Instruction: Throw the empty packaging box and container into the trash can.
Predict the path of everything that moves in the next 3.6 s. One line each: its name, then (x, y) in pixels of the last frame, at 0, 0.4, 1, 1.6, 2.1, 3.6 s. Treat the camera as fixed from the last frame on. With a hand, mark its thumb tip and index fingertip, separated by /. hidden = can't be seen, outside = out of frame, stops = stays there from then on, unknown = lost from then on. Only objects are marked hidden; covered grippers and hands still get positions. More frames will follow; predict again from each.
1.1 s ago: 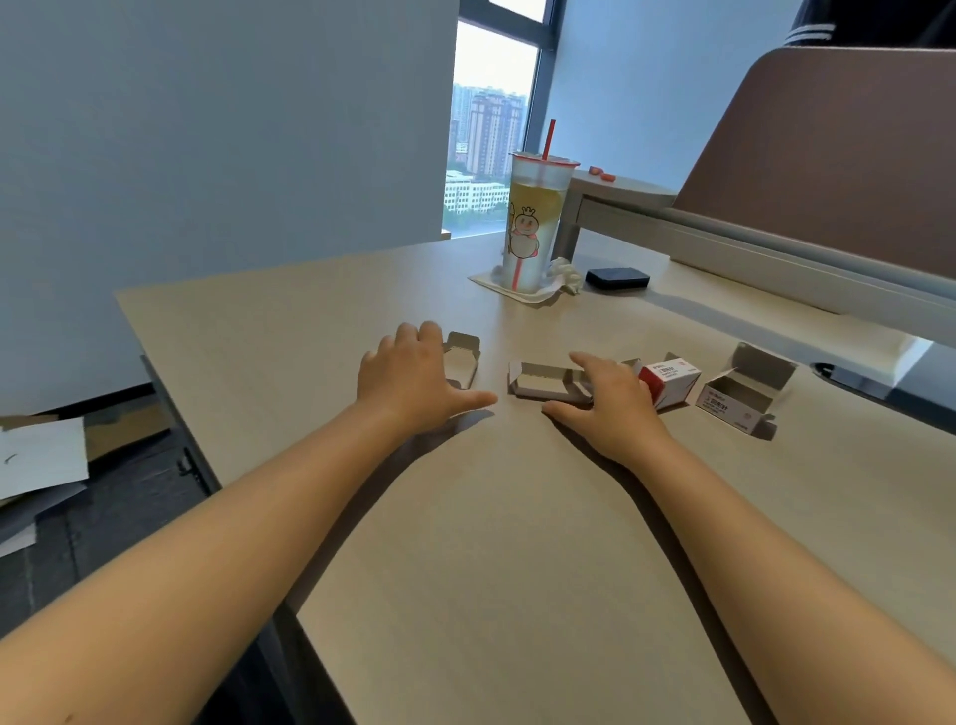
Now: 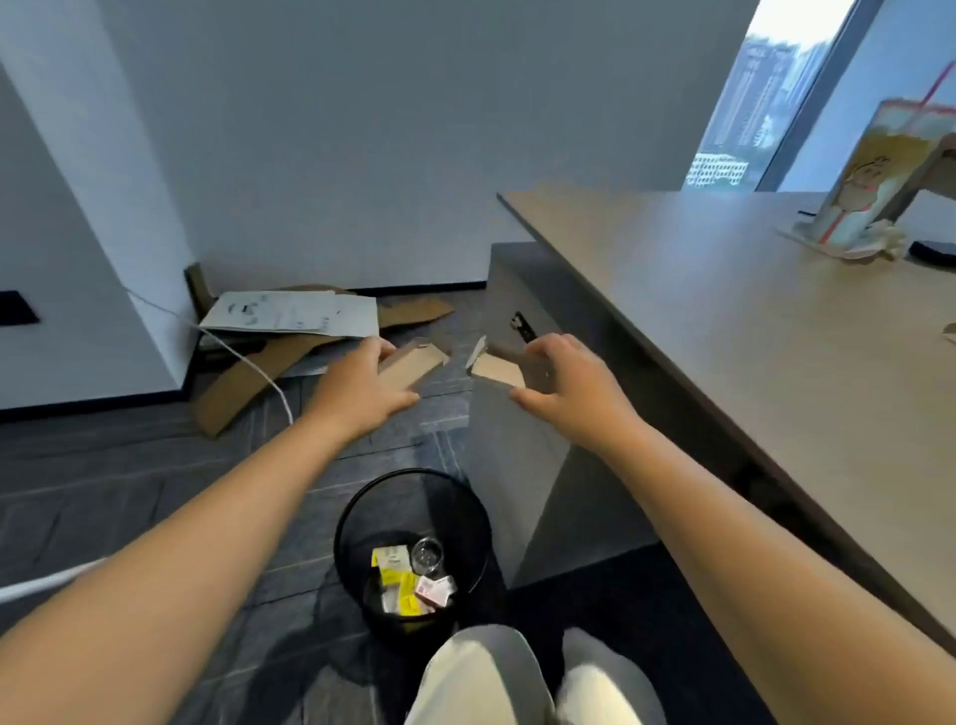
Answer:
small beige cardboard tray: (411, 365) (396, 498) (393, 559) stops
long beige cardboard tray: (503, 368) (453, 492) (418, 578) stops
red and white small box: outside outside outside outside outside (518, 306)
white box with open lid: outside outside outside outside outside (655, 316)
left hand: (423, 392)/(398, 351) (381, 498)/(370, 469) (386, 481)/(378, 469) (636, 302)/(628, 269) outside/(951, 315) (531, 337)/(515, 290)
right hand: (506, 384)/(520, 342) (445, 483)/(451, 454) (445, 477)/(452, 457) (715, 324)/(722, 287) outside (636, 350)/(671, 299)

